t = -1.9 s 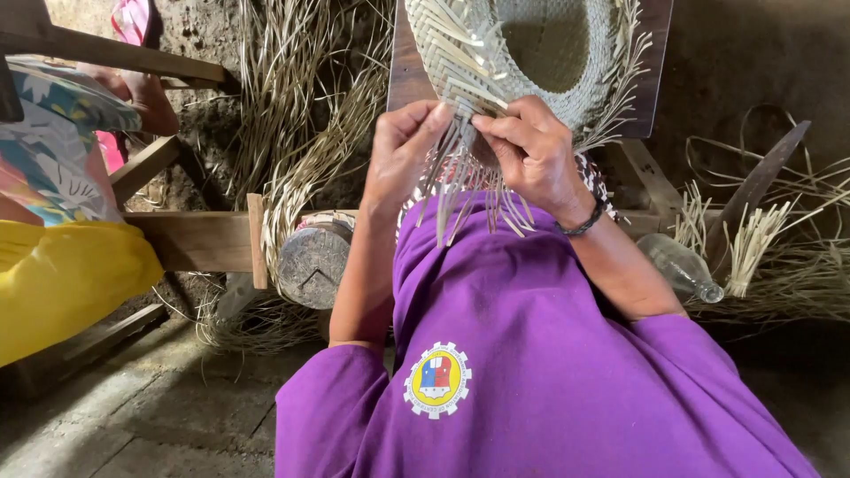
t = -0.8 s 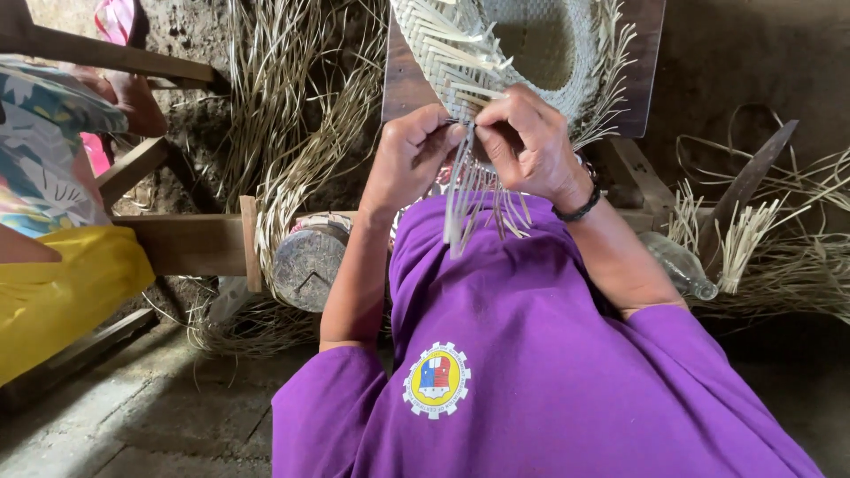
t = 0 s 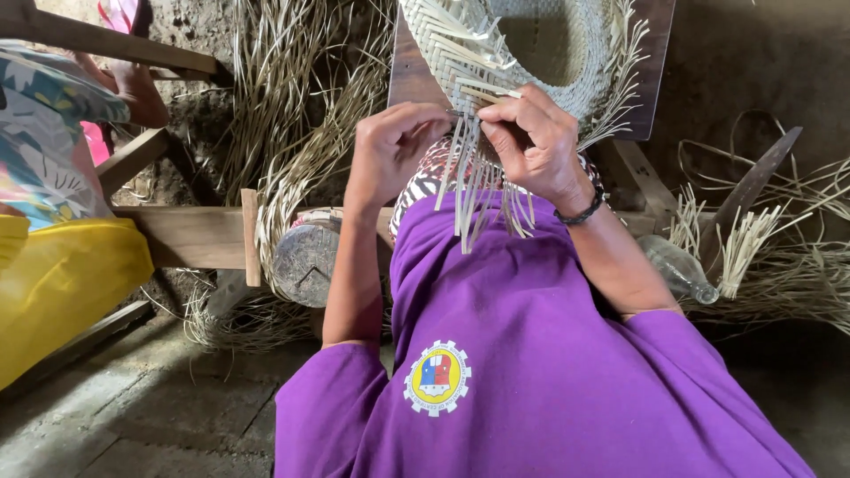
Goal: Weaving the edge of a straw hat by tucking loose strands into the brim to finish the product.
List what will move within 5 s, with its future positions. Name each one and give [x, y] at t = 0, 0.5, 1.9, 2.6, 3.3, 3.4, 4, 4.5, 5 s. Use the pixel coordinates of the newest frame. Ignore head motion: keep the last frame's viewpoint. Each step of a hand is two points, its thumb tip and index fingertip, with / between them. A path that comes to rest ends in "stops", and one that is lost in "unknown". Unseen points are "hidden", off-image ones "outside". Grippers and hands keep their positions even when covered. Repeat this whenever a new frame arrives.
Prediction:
left hand: [444, 125]/[450, 116] [459, 124]/[452, 116] [446, 103]/[433, 100] [460, 94]/[463, 102] [451, 102]/[446, 125] [453, 101]/[447, 124] [464, 108]/[462, 128] [461, 111]/[456, 135] [467, 109]/[463, 137]
right hand: [485, 118]/[484, 115] [485, 123]/[487, 118] [476, 122]/[477, 118] [503, 132]/[469, 110] [500, 125]/[479, 108] [501, 126]/[478, 109] [496, 127]/[486, 117] [503, 135]/[488, 132] [494, 142]/[484, 140]

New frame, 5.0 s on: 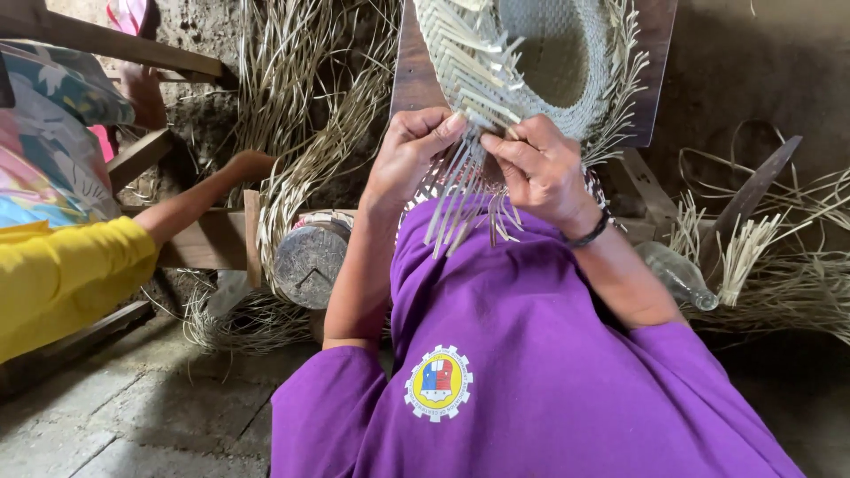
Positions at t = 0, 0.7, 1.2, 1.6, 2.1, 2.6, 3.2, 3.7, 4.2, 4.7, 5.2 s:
woven straw hat: [526, 74] [535, 53] [533, 56] [534, 57] [536, 50] [543, 56] [544, 59] [536, 49] [537, 58] [533, 63] [531, 64]
left hand: [469, 113]/[464, 141] [458, 127]/[463, 115] [452, 124]/[459, 119] [466, 117]/[466, 114] [463, 108]/[473, 107] [483, 93]/[480, 95] [479, 80]/[477, 78] [462, 94]/[464, 112] [476, 95]/[477, 117] [481, 101]/[481, 126] [478, 104]/[477, 134]
right hand: [495, 147]/[485, 144] [493, 119]/[493, 117] [498, 123]/[500, 123] [496, 121]/[500, 120] [497, 121]/[498, 116] [489, 109]/[486, 104] [554, 135]/[525, 112] [508, 117]/[497, 108] [514, 113]/[502, 104] [509, 122]/[503, 116] [512, 128]/[504, 119]

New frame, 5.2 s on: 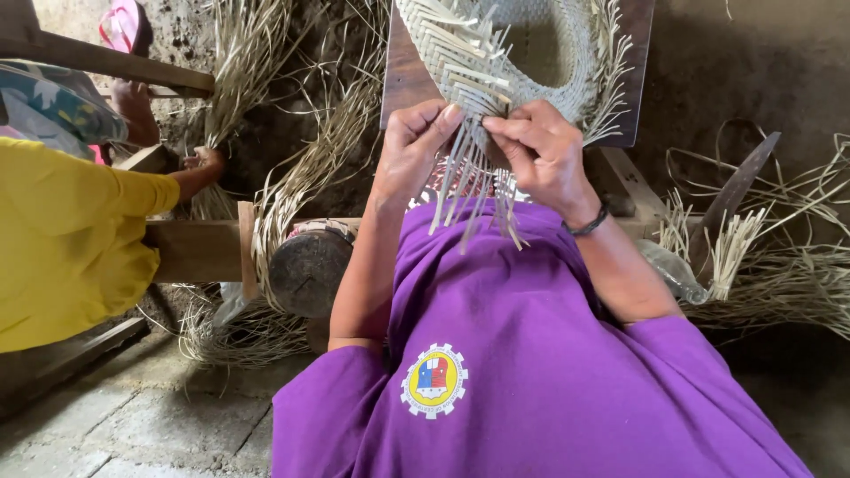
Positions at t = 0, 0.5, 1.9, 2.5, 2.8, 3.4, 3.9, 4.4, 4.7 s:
left hand: [462, 109]/[463, 138] [465, 131]/[464, 137] [439, 129]/[440, 108] [441, 141]/[445, 130] [455, 132]/[457, 117] [457, 134]/[458, 121] [441, 116]/[446, 114] [448, 115]/[452, 133] [457, 116]/[461, 126]
right hand: [496, 131]/[488, 122] [496, 129]/[489, 121] [486, 124]/[484, 123] [490, 122]/[488, 122] [490, 126]/[488, 125] [489, 129]/[488, 126] [480, 126]/[479, 121] [464, 127]/[460, 124] [482, 138]/[459, 122]

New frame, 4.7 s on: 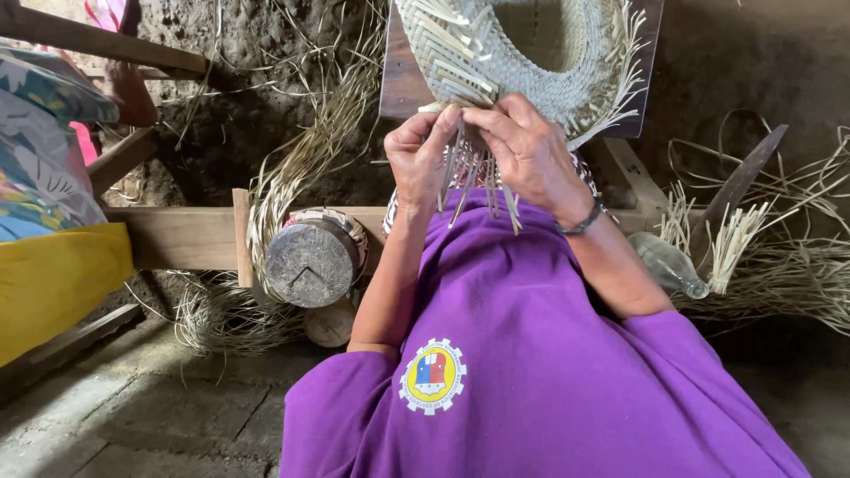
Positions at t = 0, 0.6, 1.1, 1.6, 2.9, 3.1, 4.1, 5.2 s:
woven straw hat: [521, 64] [520, 65] [529, 42] [601, 48] [566, 53] [576, 53] [576, 59] [588, 60]
left hand: [461, 106]/[465, 116] [454, 104]/[456, 105] [461, 83]/[469, 98] [483, 77]/[470, 97] [486, 85]/[489, 67] [497, 91]/[501, 75] [496, 94]/[500, 84] [473, 112]/[489, 103]
right hand: [486, 129]/[463, 113] [532, 139]/[498, 118] [532, 139]/[515, 113] [540, 147]/[532, 122] [515, 108]/[512, 100] [520, 106]/[516, 105] [526, 112]/[519, 100] [531, 102]/[535, 101]

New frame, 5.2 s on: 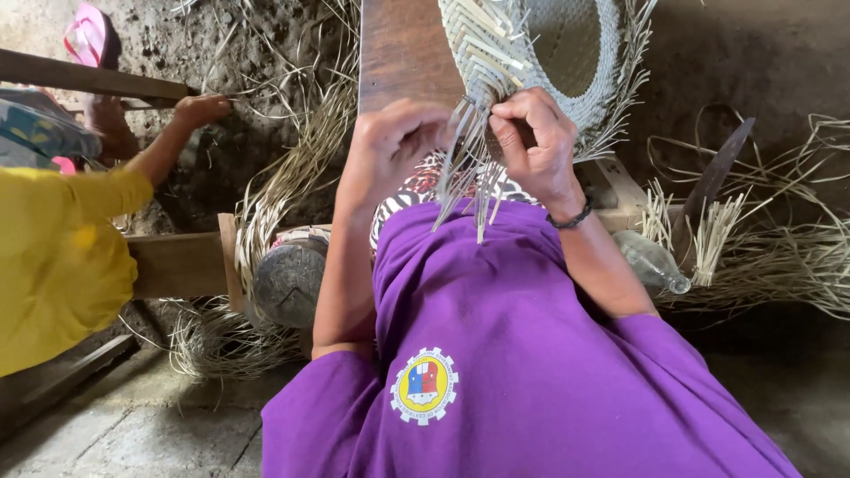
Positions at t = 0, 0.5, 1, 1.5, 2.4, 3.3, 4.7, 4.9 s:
woven straw hat: [545, 72] [543, 75] [543, 78] [548, 77] [538, 82] [543, 83] [527, 87] [523, 86]
left hand: [439, 128]/[454, 118] [454, 112]/[461, 97] [465, 106]/[479, 93] [453, 97]/[439, 129] [446, 91]/[453, 90] [466, 95]/[459, 110] [463, 139]/[463, 139] [472, 145]/[463, 145]
right hand: [494, 115]/[498, 114] [495, 118]/[499, 116] [493, 118]/[497, 118] [487, 112]/[489, 110] [538, 146]/[518, 130] [498, 126]/[487, 105] [488, 135]/[480, 129] [482, 132]/[480, 129]

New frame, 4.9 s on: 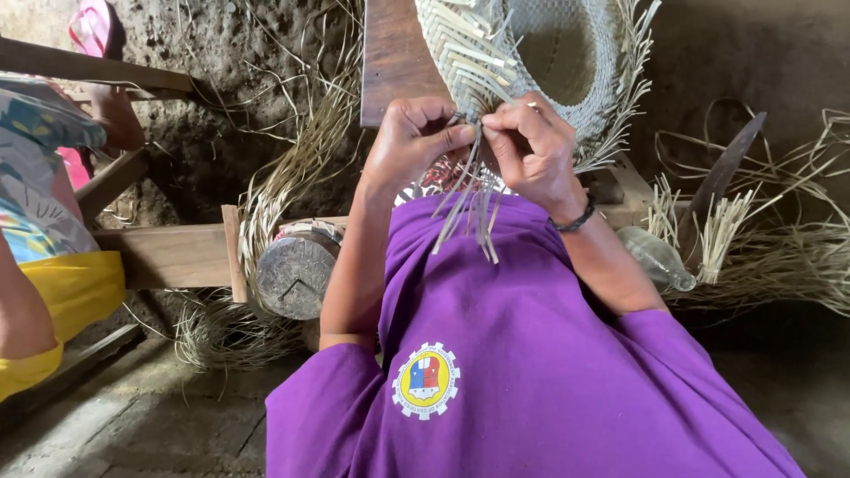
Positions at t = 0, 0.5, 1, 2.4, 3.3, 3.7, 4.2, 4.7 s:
woven straw hat: [531, 77] [533, 77] [534, 84] [545, 78] [552, 71] [538, 70] [521, 56] [520, 58]
left hand: [478, 137]/[469, 138] [447, 141]/[459, 144] [452, 118]/[451, 107] [457, 103]/[454, 94] [449, 97]/[445, 114] [457, 100]/[447, 115] [436, 95]/[435, 119] [433, 86]/[436, 107]
right hand: [488, 124]/[487, 121] [484, 119]/[487, 120] [485, 122]/[488, 120] [473, 124]/[463, 114] [537, 148]/[511, 125] [530, 159]/[522, 152] [486, 109]/[470, 94] [475, 107]/[456, 92]

